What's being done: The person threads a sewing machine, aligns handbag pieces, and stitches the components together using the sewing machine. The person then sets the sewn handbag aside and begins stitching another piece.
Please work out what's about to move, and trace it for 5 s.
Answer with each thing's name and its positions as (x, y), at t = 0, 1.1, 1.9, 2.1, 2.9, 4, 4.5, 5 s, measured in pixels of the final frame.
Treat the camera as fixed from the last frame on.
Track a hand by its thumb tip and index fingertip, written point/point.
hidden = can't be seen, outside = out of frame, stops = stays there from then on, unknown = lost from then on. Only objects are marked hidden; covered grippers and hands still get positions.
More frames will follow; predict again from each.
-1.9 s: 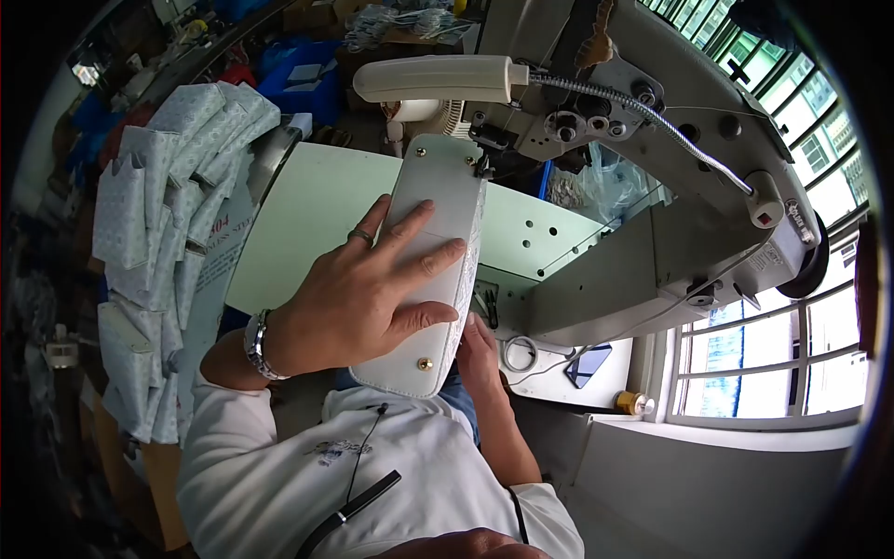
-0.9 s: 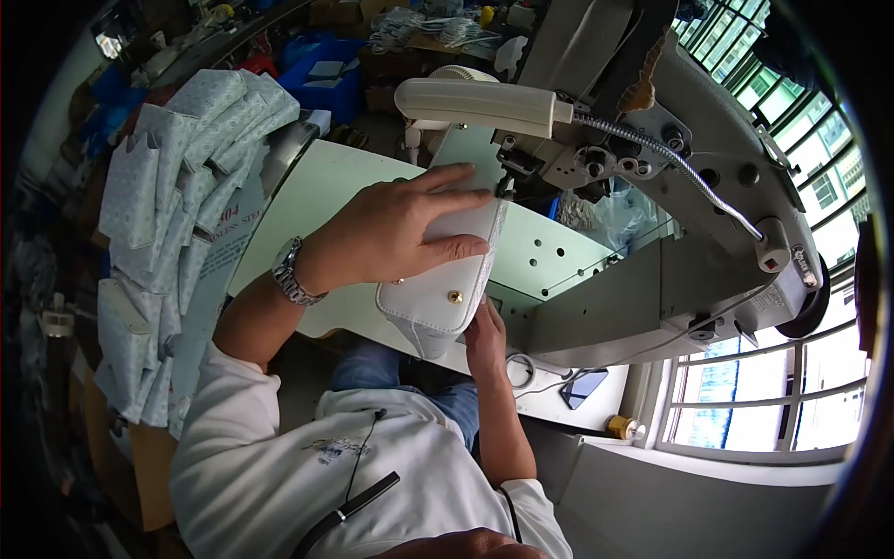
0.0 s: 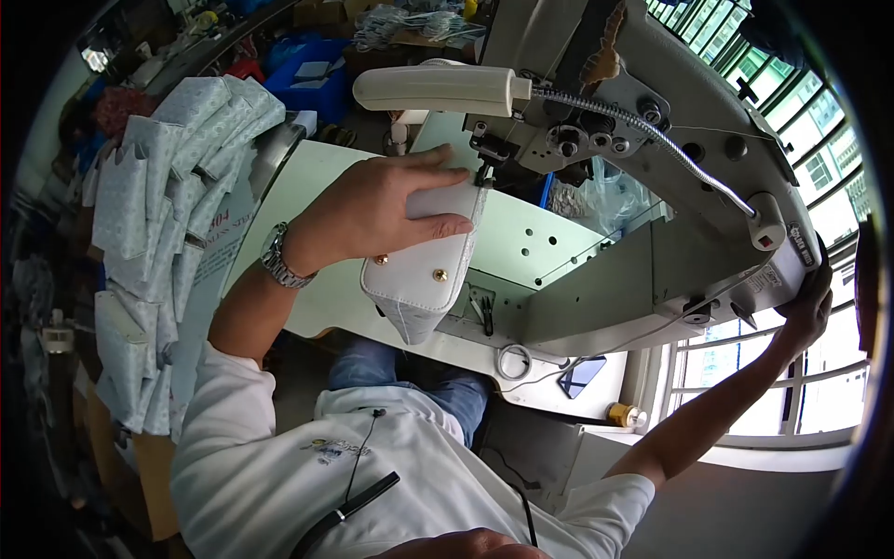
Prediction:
white patterned handbag: (426, 245) (424, 232) (434, 223) (444, 223) (318, 328) (317, 341) (265, 356) (77, 431)
black thread snips: (487, 316) (487, 316) (487, 316) (487, 316) (493, 306) (331, 298) (395, 259) (450, 310)
left hand: (458, 231)/(457, 179) (458, 232)/(457, 179) (476, 110)/(484, 80) (477, 105)/(468, 85) (219, 308)/(229, 259) (233, 310)/(251, 268) (200, 318)/(207, 285) (104, 445)/(106, 435)
right hand: (825, 275)/(822, 264) (798, 323)/(796, 312) (827, 282)/(821, 272) (779, 310)/(779, 297) (487, 308)/(493, 300) (347, 305)/(335, 289) (397, 261)/(402, 250) (446, 317)/(450, 309)

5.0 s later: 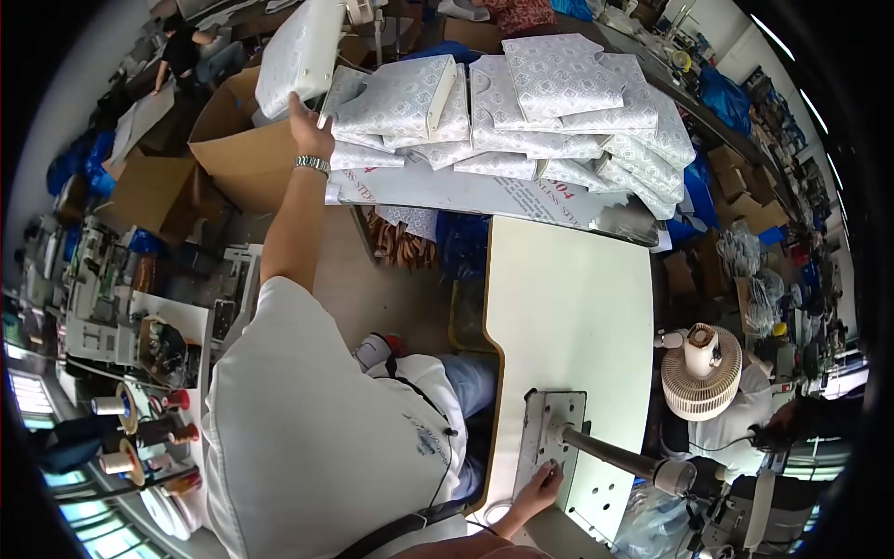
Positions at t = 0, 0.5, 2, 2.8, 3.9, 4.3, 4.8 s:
white patterned handbag: (398, 98) (400, 97) (534, 381) (629, 439) (658, 468) (662, 465) (648, 451)
black thread snips: (553, 467) hidden (561, 517) stops
left hand: (296, 97)/(306, 96) (364, 111)/(367, 120) (549, 313)/(556, 332) (753, 411)/(761, 398) (594, 527)/(641, 522) (608, 523)/(650, 519) (614, 505)/(628, 519)
right hand: (546, 465)/(551, 463) (529, 494)/(549, 500) (535, 451)/(543, 445) (650, 520)/(634, 518) (674, 532)/(685, 508) (674, 517)/(690, 485) (583, 480)/(582, 455)

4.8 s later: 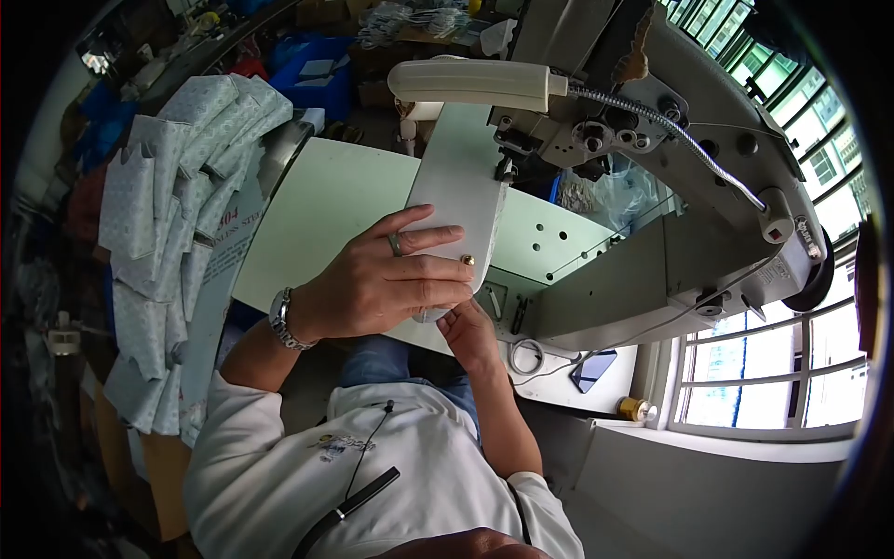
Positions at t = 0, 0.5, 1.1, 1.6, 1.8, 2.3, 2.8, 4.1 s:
white patterned handbag: (455, 207) (455, 197) (461, 196) (461, 198) (447, 177) (390, 199) (399, 183) (413, 279)
left hand: (439, 301)/(461, 290) (448, 260)/(473, 249) (463, 212)/(485, 201) (476, 199)/(485, 184) (478, 210)/(490, 185) (475, 240)/(493, 210) (456, 203)/(481, 200) (502, 212)/(476, 151)
right hand: (468, 288)/(446, 280) (474, 275)/(470, 262) (478, 255)/(478, 246) (491, 256)/(485, 245) (495, 252)/(483, 238) (500, 244)/(490, 235) (493, 254)/(483, 250) (460, 294)/(441, 283)

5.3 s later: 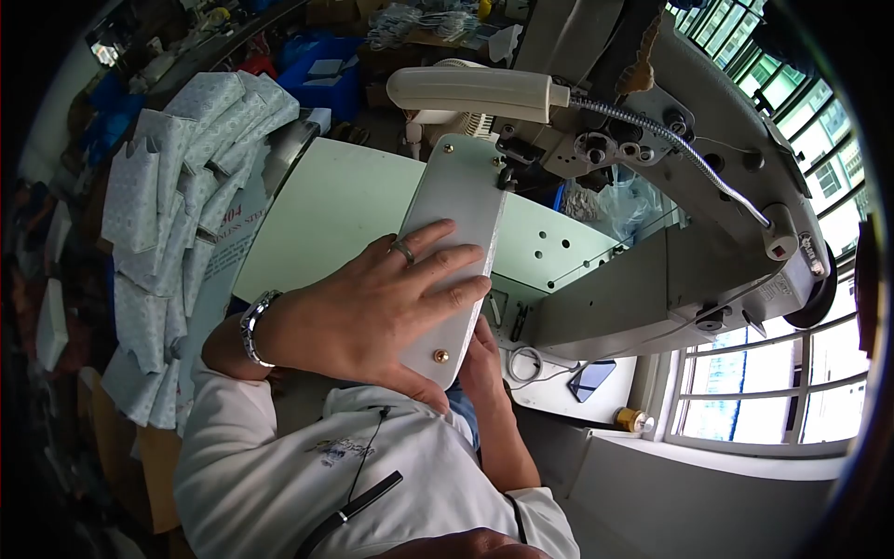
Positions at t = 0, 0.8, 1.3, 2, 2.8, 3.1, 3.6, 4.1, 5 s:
white patterned handbag: (450, 259) (457, 225) (456, 218) (462, 205) (442, 178) (396, 179) (386, 190) (403, 199) (410, 276)
left hand: (438, 410)/(477, 281) (455, 326)/(487, 238) (452, 276)/(469, 262) (472, 213)/(490, 202) (475, 216)/(490, 194) (484, 246)/(496, 209) (465, 237)/(482, 219) (469, 201)/(487, 191) (498, 221)/(483, 164)
right hand: (469, 320)/(457, 308) (479, 281)/(469, 270) (485, 261)/(476, 250) (488, 230)/(477, 223) (494, 268)/(478, 260) (493, 250)/(481, 245) (497, 242)/(479, 241) (493, 248)/(475, 253) (469, 295)/(445, 286)

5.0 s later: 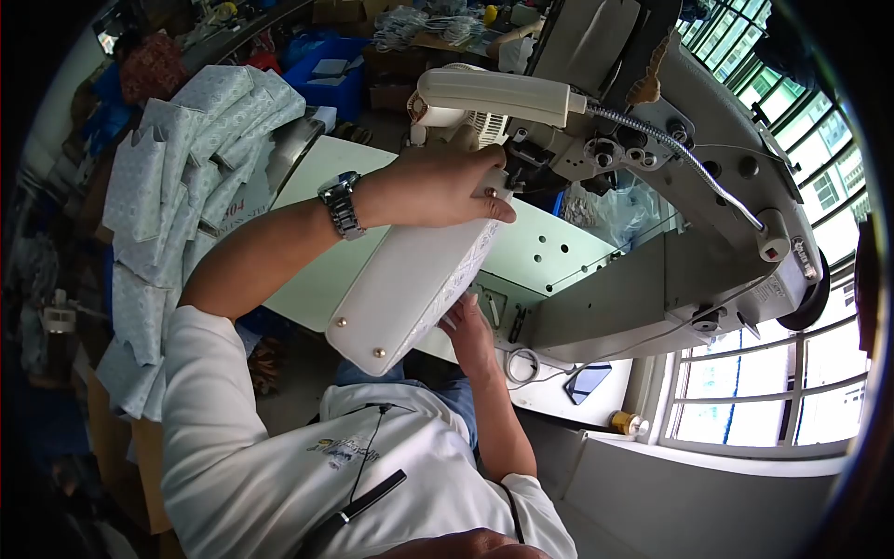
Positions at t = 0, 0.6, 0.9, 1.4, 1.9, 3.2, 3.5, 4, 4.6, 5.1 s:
white patterned handbag: (416, 273) (435, 281) (433, 283) (440, 276) (447, 269) (464, 244) (457, 238) (461, 227) stops
left hand: (506, 220)/(492, 166) (478, 272)/(496, 259) (491, 268)/(478, 259) (454, 326)/(486, 267) (471, 314)/(481, 249) (498, 233)/(501, 182) (491, 230)/(496, 180) stops
right hand: (472, 294)/(448, 285) (487, 313)/(464, 308) (486, 313)/(463, 310) (486, 316)/(465, 314) (491, 314)/(472, 312) (835, 269)/(829, 261) (795, 329)/(790, 311) (830, 283)/(825, 276) (828, 293)/(821, 286) (803, 335)/(797, 317)

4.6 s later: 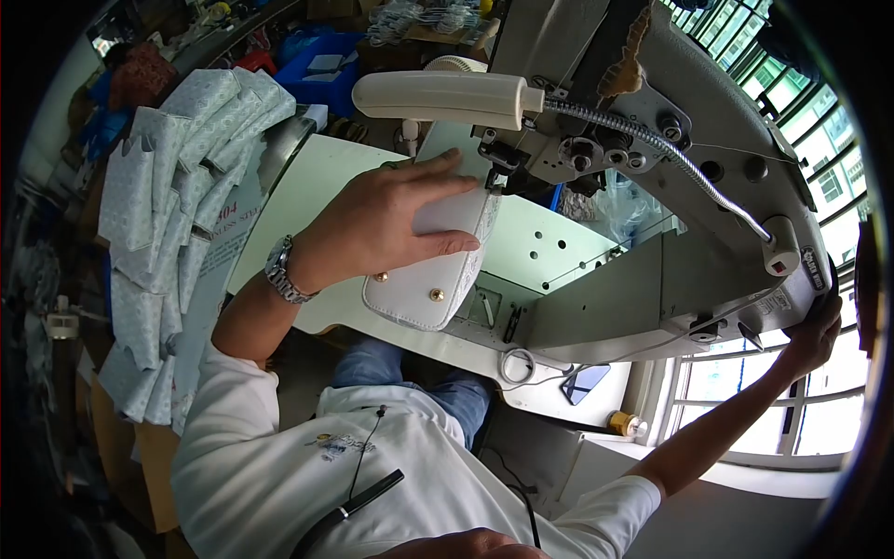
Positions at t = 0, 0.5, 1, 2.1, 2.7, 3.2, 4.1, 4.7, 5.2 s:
white patterned handbag: (433, 235) (433, 234) (432, 233) (425, 286) (312, 350) (306, 345) (280, 361) (94, 454) hidden
black thread snips: (513, 324) (513, 324) (513, 324) (513, 324) (506, 309) (496, 287) (390, 282) (441, 318) hidden
black sewing machine handwheel: (819, 303) (819, 304) (818, 306) (816, 305) (810, 322) (810, 322) hidden hidden hidden
left hand: (464, 246)/(466, 189) (467, 244)/(467, 185) (469, 184)/(462, 142) (421, 209)/(404, 165) (230, 291)/(251, 266) (242, 287)/(259, 277) (225, 318)/(230, 304) (112, 432)/(116, 419) (116, 234)/(126, 251)
right hand: (835, 302)/(829, 293) (808, 345)/(802, 325) (836, 307)/(830, 296) (832, 303)/(823, 302) (505, 313)/(513, 306) (494, 297)/(495, 286) (405, 278)/(405, 268) (442, 322)/(446, 310) (472, 342)/(480, 330)

